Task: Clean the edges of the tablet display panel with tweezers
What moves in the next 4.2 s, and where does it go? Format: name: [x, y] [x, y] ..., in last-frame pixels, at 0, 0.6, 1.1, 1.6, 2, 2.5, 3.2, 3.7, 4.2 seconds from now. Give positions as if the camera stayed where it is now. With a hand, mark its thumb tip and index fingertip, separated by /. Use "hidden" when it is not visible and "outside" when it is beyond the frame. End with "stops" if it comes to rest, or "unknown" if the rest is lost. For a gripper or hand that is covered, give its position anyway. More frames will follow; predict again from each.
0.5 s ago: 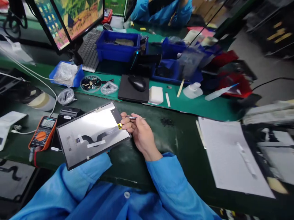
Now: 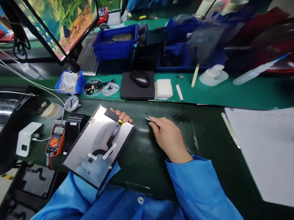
tablet display panel: hidden [111, 151] [115, 153] [114, 154] [113, 155] stops
metal tweezers: [152, 121] [166, 125] stops
right hand: [151, 122]/[148, 118] [129, 138]/[131, 141] [138, 131]/[132, 132] [135, 135]/[131, 139] [134, 136]/[132, 143] [135, 140]/[135, 145] [136, 140]/[135, 144] [135, 140]/[134, 143] [135, 139]/[132, 141]

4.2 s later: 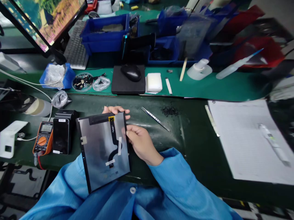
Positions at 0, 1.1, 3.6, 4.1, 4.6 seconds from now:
tablet display panel: [104, 151] [104, 152] [116, 132] [114, 139] [107, 147]
right hand: [126, 133]/[123, 136] [126, 134]/[124, 138] [122, 132]/[121, 130] [124, 133]/[121, 130] [127, 135]/[129, 138]

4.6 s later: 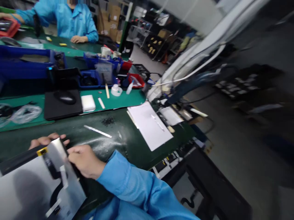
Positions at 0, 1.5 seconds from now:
metal tweezers: [98, 131] [75, 150]
right hand: [69, 158]/[70, 161] [80, 150]/[74, 149]

